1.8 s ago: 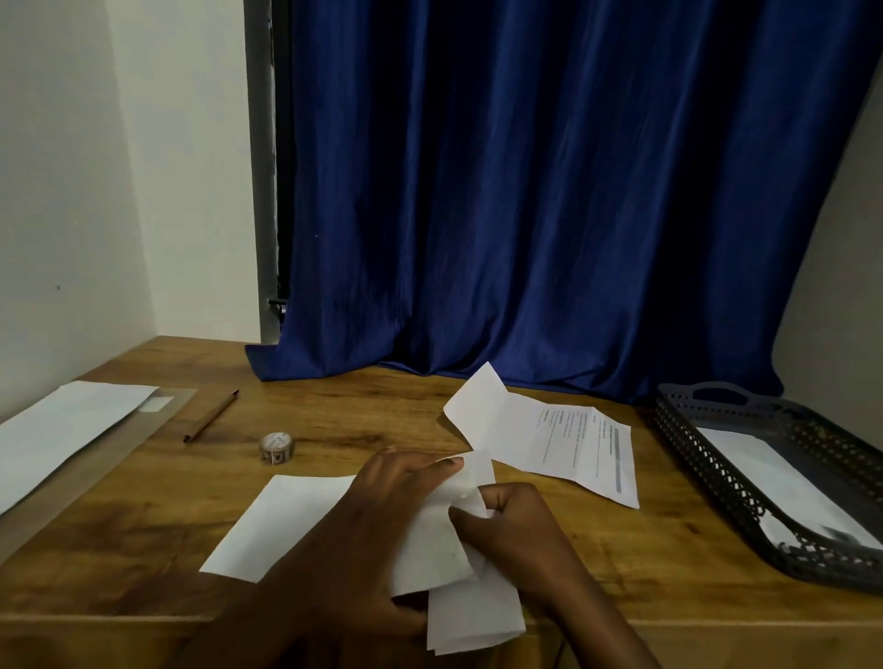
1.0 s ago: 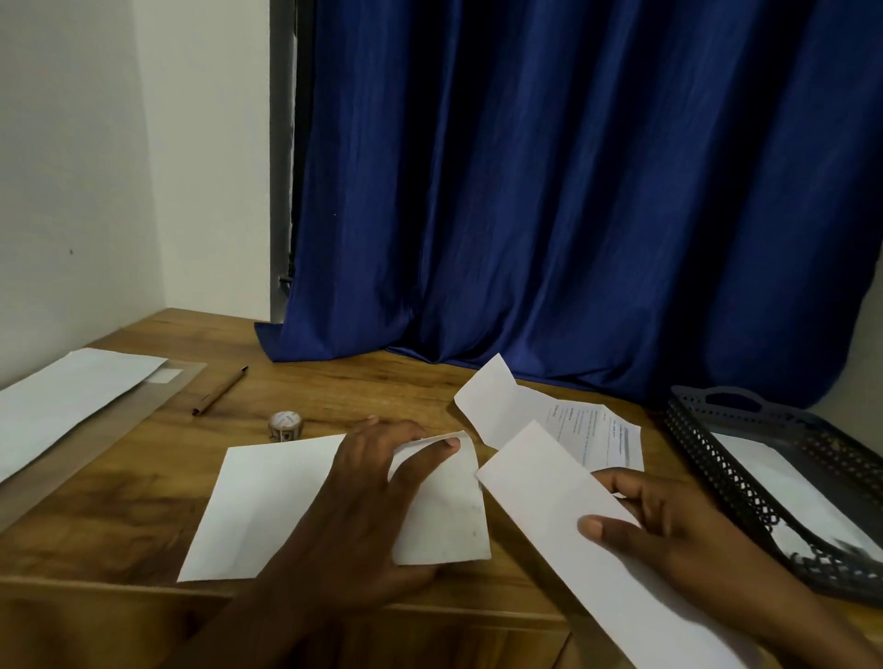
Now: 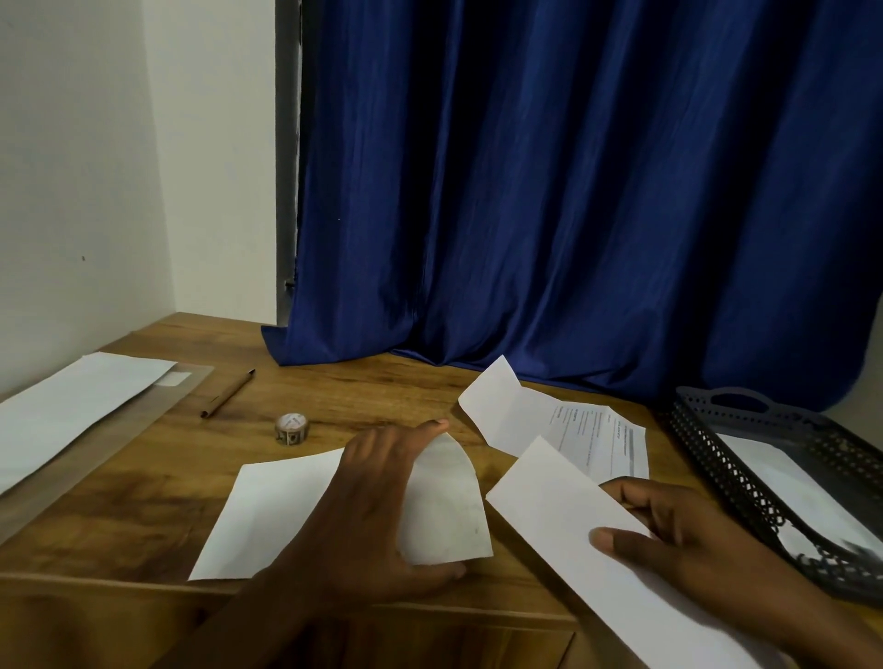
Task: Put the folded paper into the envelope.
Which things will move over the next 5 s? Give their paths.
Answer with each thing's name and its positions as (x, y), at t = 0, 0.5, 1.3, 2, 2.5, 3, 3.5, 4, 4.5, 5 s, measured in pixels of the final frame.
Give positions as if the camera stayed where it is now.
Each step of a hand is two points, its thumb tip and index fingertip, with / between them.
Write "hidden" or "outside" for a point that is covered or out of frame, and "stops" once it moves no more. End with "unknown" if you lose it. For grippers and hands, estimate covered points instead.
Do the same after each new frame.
white envelope: (326, 510) (330, 520) (337, 527) (344, 528) (355, 513) (350, 519) (337, 515) stops
folded white paper: (614, 566) (567, 567) (534, 584) (528, 573) (517, 568) (513, 565) (617, 536) (621, 558) (619, 547) (623, 545)
left hand: (469, 577)/(443, 419) (441, 476)/(429, 407) (483, 601)/(472, 441) (486, 616)/(480, 455) (482, 601)/(506, 461) (480, 587)/(482, 447) (468, 573)/(463, 436) (471, 582)/(469, 447) stops
right hand: (590, 534)/(567, 508) (532, 517)/(507, 499) (479, 499)/(495, 545) (480, 498)/(482, 530) (454, 494)/(472, 512) (460, 485)/(474, 513) (583, 510)/(564, 447) (557, 507)/(532, 504) (531, 499)/(551, 512) (538, 495)/(576, 524)

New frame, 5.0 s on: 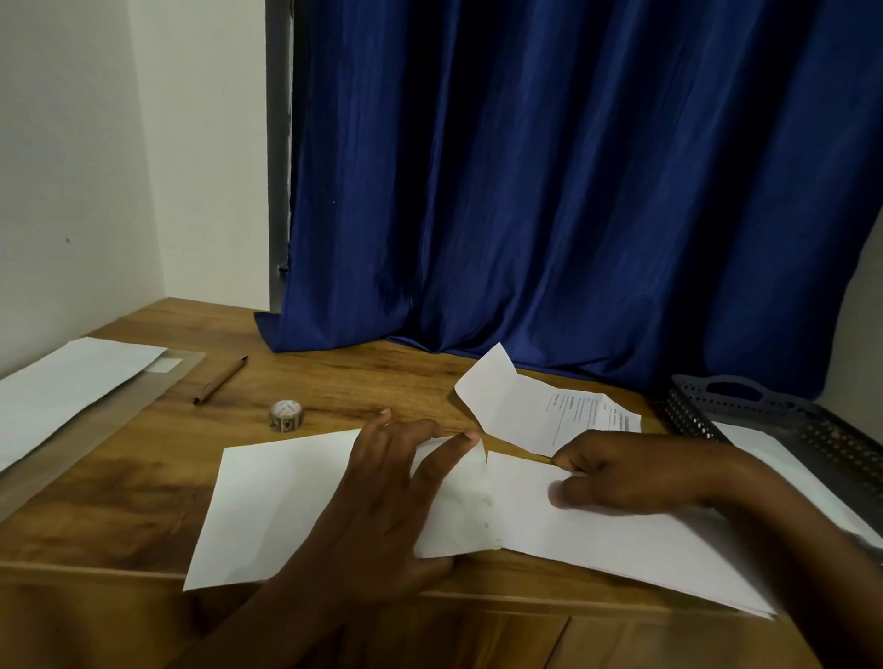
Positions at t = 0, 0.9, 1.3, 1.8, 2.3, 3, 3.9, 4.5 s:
white envelope: (331, 497) (327, 500) (334, 497) (327, 498) (330, 496) (341, 496) (378, 495) (373, 512)
folded white paper: (621, 531) (607, 514) (567, 505) (534, 479) (514, 470) (488, 471) hidden hidden
left hand: (469, 566)/(464, 431) (468, 562)/(467, 427) (472, 562)/(471, 432) (466, 549)/(458, 424) (466, 551)/(459, 427) (459, 549)/(430, 388) (450, 563)/(442, 414) (418, 519)/(416, 450)
right hand: (536, 482)/(574, 511) (528, 477)/(571, 473) (487, 483)/(528, 477) (563, 429)/(574, 379) (545, 460)/(542, 485) (483, 476)/(476, 501) (468, 503)/(449, 488) (435, 482)/(440, 423)

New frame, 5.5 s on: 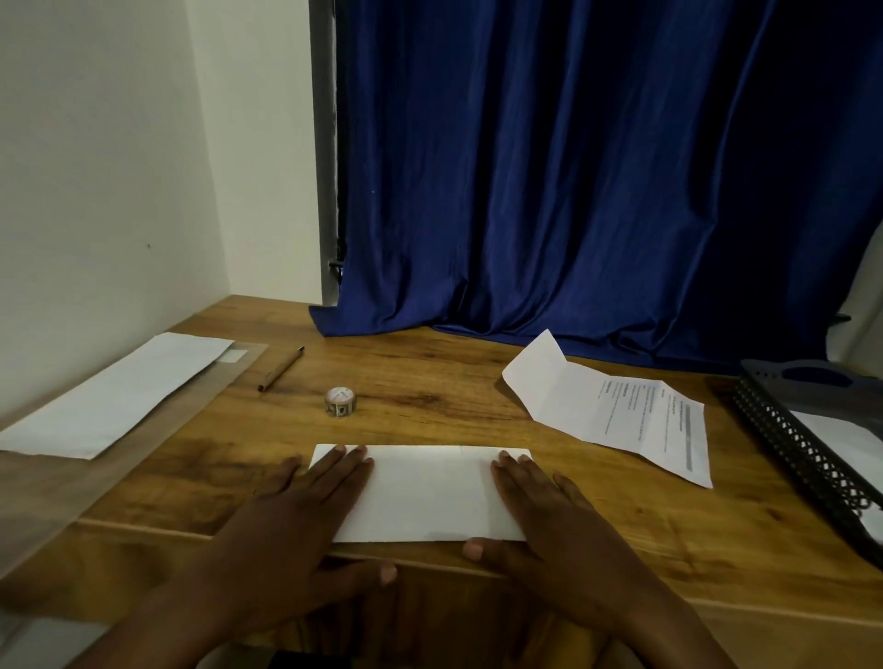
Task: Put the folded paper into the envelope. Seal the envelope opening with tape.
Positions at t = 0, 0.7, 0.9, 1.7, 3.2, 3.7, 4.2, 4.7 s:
white envelope: (421, 494) (430, 508) (439, 522) (451, 475) (445, 494) stops
patterned tape roll: (341, 401) (341, 401) (341, 401) hidden (462, 459) (483, 461) (477, 459) (460, 429)
left hand: (386, 574)/(374, 447) (376, 581)/(374, 458) (364, 579)/(382, 482) (366, 435)/(352, 392) (491, 472)/(481, 452) (478, 489)/(491, 444) (469, 483)/(484, 444) (466, 449)/(459, 417)
right hand: (473, 550)/(495, 451) (454, 594)/(475, 468) (467, 593)/(484, 477) (542, 456)/(560, 433) (480, 471)/(471, 448) (508, 459)/(489, 455) (507, 464)/(500, 466) (528, 451)/(515, 458)

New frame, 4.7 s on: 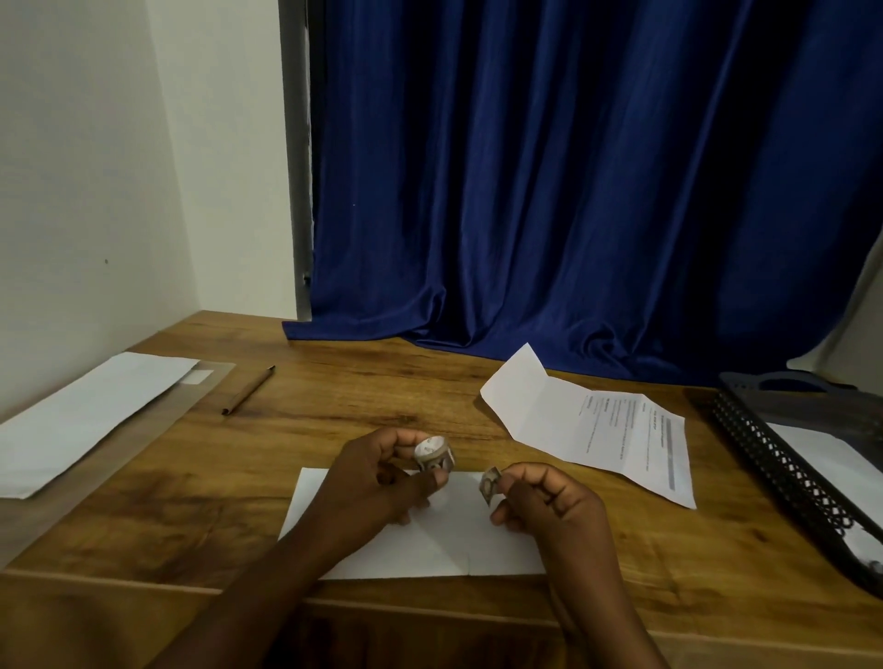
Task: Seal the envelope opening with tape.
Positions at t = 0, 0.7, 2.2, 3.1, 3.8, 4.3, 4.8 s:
patterned tape roll: (433, 454) (272, 437) stops
piece of patterned tape: (490, 483) (492, 490) (494, 486) (498, 495) (497, 495) (498, 492) (553, 483)
left hand: (440, 474)/(433, 440) (295, 441)/(264, 402) (490, 528)/(502, 484) (491, 531)/(504, 489) (493, 532)/(490, 472) (497, 532)/(476, 447) (505, 539)/(465, 422)
right hand: (505, 476)/(491, 483) (502, 481)/(491, 497) (500, 473)/(493, 479) (480, 474)/(503, 468) (516, 526)/(497, 493) (524, 504)/(518, 458) (460, 454)/(451, 457)

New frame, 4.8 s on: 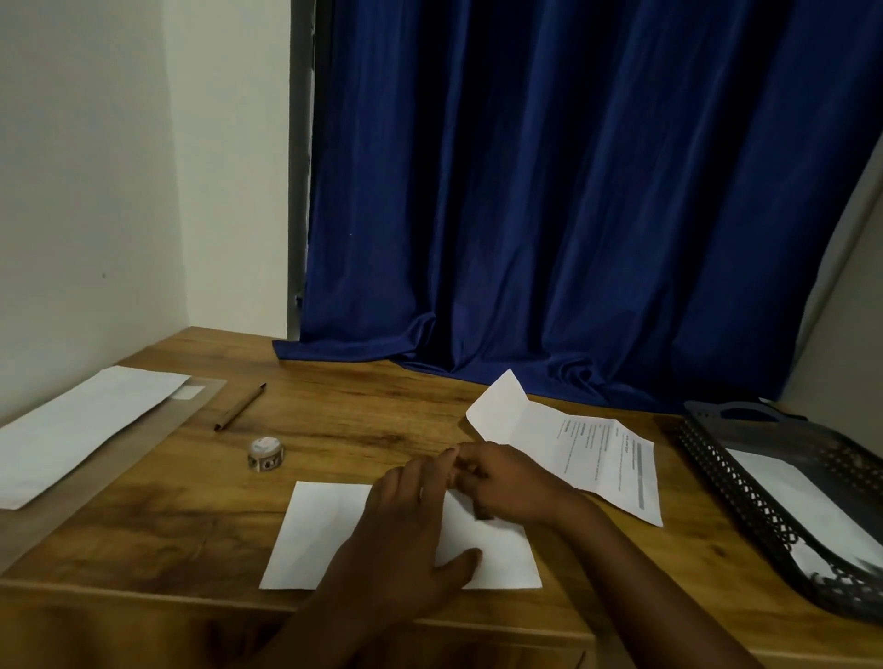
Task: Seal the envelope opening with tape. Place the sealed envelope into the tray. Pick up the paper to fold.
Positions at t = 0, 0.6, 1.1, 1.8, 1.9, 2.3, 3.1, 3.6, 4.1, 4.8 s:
white envelope: (400, 535) (524, 486) (873, 442) (808, 509) stops
piece of patterned tape: (533, 500) (602, 488) outside outside outside outside hidden hidden hidden hidden
printed paper sheet: (568, 444) (568, 444) (568, 444) (568, 444) (568, 444) (563, 442) (483, 477) (456, 513) (451, 515) (446, 535)
left hand: (488, 552)/(454, 441) (472, 523)/(452, 435) (595, 559)/(569, 487) (594, 569)/(569, 503) (593, 568)/(568, 503) (589, 566)/(566, 508) (519, 533)/(513, 459) (433, 541)/(421, 479) (430, 541)/(419, 478) (415, 555)/(400, 508)
right hand: (447, 472)/(438, 475) (538, 449)/(542, 447) outside (854, 475)/outside (836, 450)/(848, 458) (592, 504)/(586, 449) (545, 549)/(502, 523) (473, 511)/(460, 469) (465, 502)/(473, 460) outside/(447, 541)

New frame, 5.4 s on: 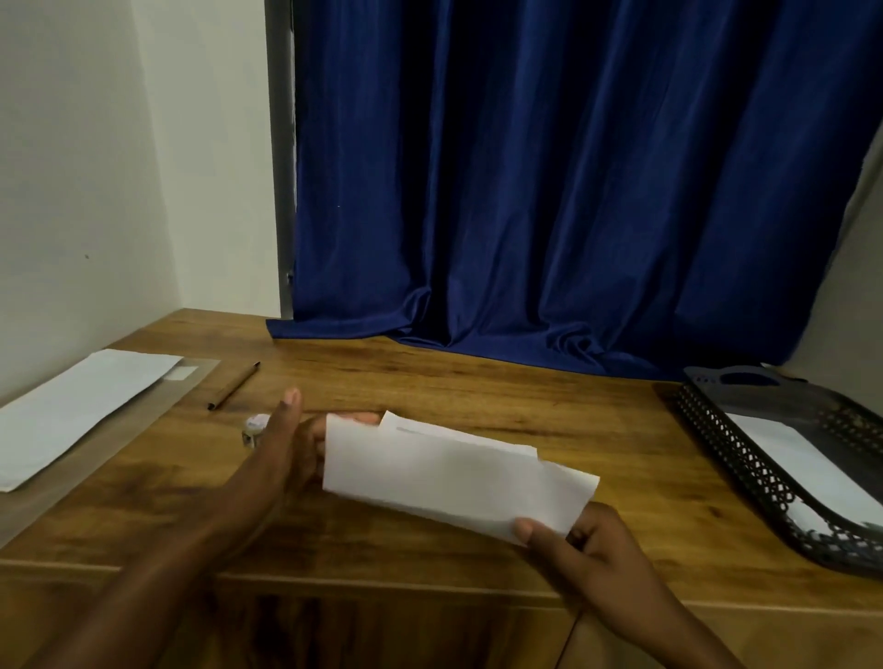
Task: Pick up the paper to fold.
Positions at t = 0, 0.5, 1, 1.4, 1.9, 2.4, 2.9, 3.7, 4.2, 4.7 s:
printed paper sheet: (459, 476) (450, 435) (440, 460) (437, 458) (438, 472) (449, 536) (451, 460) (452, 508) (446, 502) (453, 504)
left hand: (295, 377)/(368, 418) (412, 450)/(364, 375) (431, 504)/(432, 444) (430, 507)/(429, 444) (432, 521)/(414, 447) (376, 564)/(411, 536) (398, 401)/(406, 399) (415, 515)/(424, 461) (446, 533)/(453, 467) (425, 511)/(419, 450)
right hand: (512, 517)/(501, 494) (502, 458)/(531, 412) (476, 464)/(477, 423) (441, 498)/(445, 445) (468, 535)/(468, 463) (533, 574)/(501, 545) (517, 425)/(516, 412) (504, 541)/(484, 488) (454, 506)/(450, 453) (485, 520)/(500, 467)

